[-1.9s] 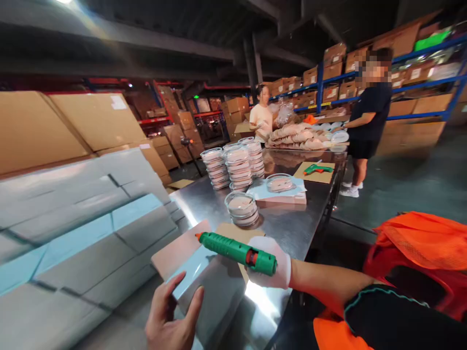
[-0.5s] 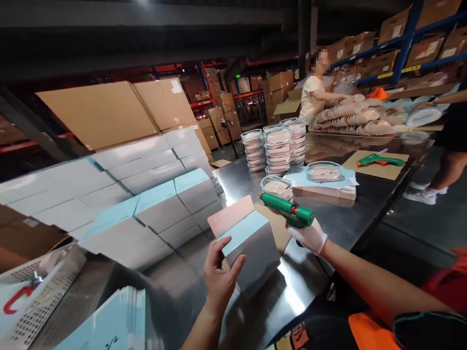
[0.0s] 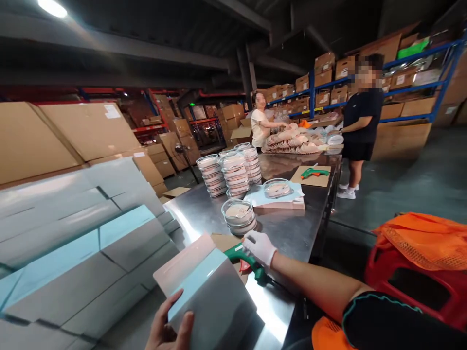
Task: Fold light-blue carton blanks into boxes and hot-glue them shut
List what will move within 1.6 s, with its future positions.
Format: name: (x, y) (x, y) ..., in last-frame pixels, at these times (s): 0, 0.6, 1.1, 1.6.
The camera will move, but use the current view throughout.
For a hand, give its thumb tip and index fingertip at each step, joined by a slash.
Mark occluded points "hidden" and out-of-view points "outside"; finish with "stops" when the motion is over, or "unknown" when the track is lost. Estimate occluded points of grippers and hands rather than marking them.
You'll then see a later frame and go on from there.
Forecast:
green hot glue gun: (244, 256) (235, 248) stops
light-blue carton box: (208, 304) (214, 311) (203, 312) (208, 308)
right hand: (234, 240)/(236, 244) (223, 294)/(220, 263) (219, 286)/(209, 283) (223, 295)/(211, 264)

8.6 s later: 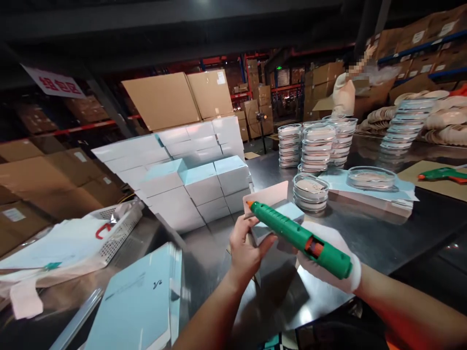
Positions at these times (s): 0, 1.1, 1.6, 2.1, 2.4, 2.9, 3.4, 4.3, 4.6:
green hot glue gun: (303, 239) (308, 232) hidden hidden hidden (352, 230) (352, 230) hidden hidden
light-blue carton box: (275, 255) (283, 256) (283, 250) (283, 251) (293, 256) (261, 195) (306, 192) (289, 250) (282, 259)
clear oval plastic case with beige contents: (311, 186) (311, 186) (311, 186) (311, 186) (311, 186) (312, 186) (340, 194) hidden hidden
left hand: (273, 231)/(262, 219) (259, 224)/(253, 215) (272, 235)/(266, 221) (273, 241)/(276, 230) (284, 255)/(274, 242) (255, 223)/(252, 214) (291, 213)/(296, 212) (277, 284)/(257, 248) (274, 281)/(260, 252)
right hand: (294, 247)/(296, 246) (301, 215)/(307, 228) (294, 217)/(288, 209) (299, 236)/(288, 227) (292, 249)/(288, 204) (316, 191)/(315, 191) (348, 192)/(343, 194) (306, 247)/(306, 207) (299, 247)/(289, 221)

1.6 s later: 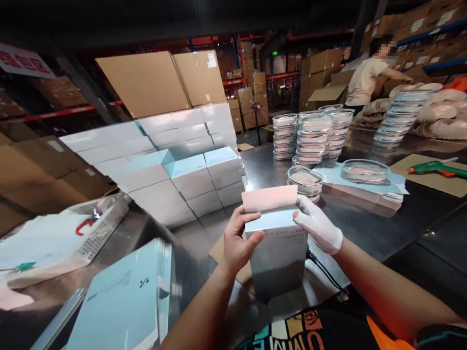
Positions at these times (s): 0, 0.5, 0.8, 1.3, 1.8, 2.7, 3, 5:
light-blue carton box: (276, 248) (276, 249) (286, 255) (254, 189) (301, 186) (282, 245) (275, 255) (262, 234)
clear oval plastic case with beige contents: (305, 179) (305, 179) (305, 179) (306, 179) (335, 188) hidden hidden hidden
left hand: (264, 232)/(259, 218) (266, 239)/(269, 228) (277, 254)/(266, 240) (247, 218)/(244, 208) (285, 208)/(290, 206) (269, 278)/(249, 243) (267, 277)/(253, 248) (255, 236)/(241, 225)
right hand: (288, 213)/(282, 204) (292, 232)/(282, 223) (285, 246)/(282, 199) (310, 184)/(310, 184) (344, 186)/(338, 187) (300, 243)/(300, 201) (292, 244)/(283, 216) unknown

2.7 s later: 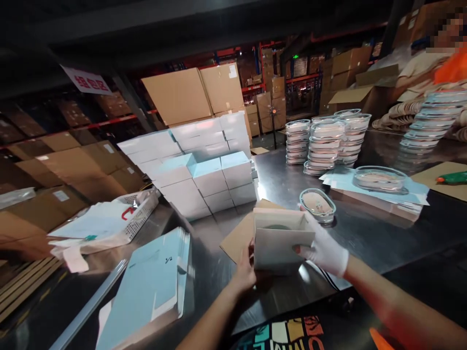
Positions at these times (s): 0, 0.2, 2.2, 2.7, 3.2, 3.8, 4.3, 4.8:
green hot glue gun: hidden hidden hidden (303, 206) (268, 212) stops
light-blue carton box: (282, 242) (273, 249) (264, 230) (264, 232) (274, 241) (270, 240) (273, 241) (276, 239)
left hand: (269, 271)/(254, 238) (265, 267)/(256, 242) (257, 230)/(246, 220) (252, 225)/(242, 218) (261, 234)/(255, 225) (261, 236)/(259, 227) (261, 241)/(267, 234) (261, 241)/(246, 209)
right hand: (296, 240)/(300, 203) (287, 239)/(283, 216) unknown

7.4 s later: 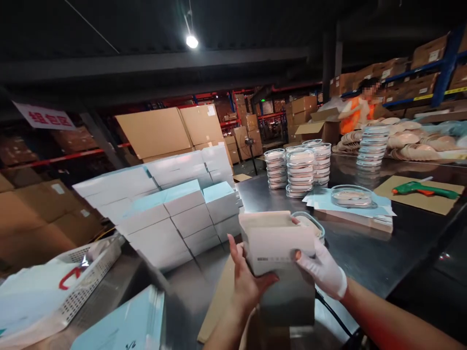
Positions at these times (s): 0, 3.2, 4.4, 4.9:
light-blue carton box: (281, 264) (269, 280) (266, 287) (242, 244)
left hand: (273, 268)/(232, 236) (247, 260)/(241, 248) (268, 298)/(262, 276) (235, 275)/(215, 259)
right hand: (296, 257)/(278, 234) (285, 233)/(279, 229) (284, 288)/(272, 233) (317, 230)/(311, 228)

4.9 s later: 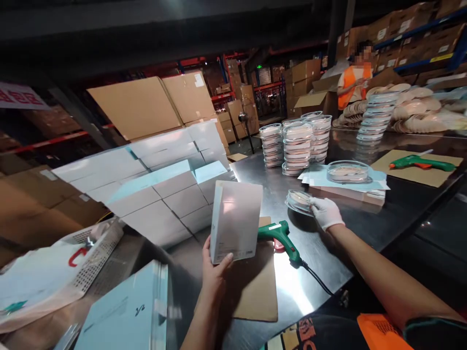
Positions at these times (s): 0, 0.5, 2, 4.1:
green hot glue gun: (277, 233) hidden hidden (275, 224)
light-blue carton box: (236, 222) (263, 252) (237, 257) (243, 260)
clear oval plastic case with beige contents: (301, 203) (279, 235) hidden hidden
left hand: (230, 250)/(211, 236) (258, 273)/(241, 247) (224, 259)/(219, 247) (227, 266)/(222, 251)
right hand: (312, 206)/(306, 205) (290, 221)/(289, 223) unknown

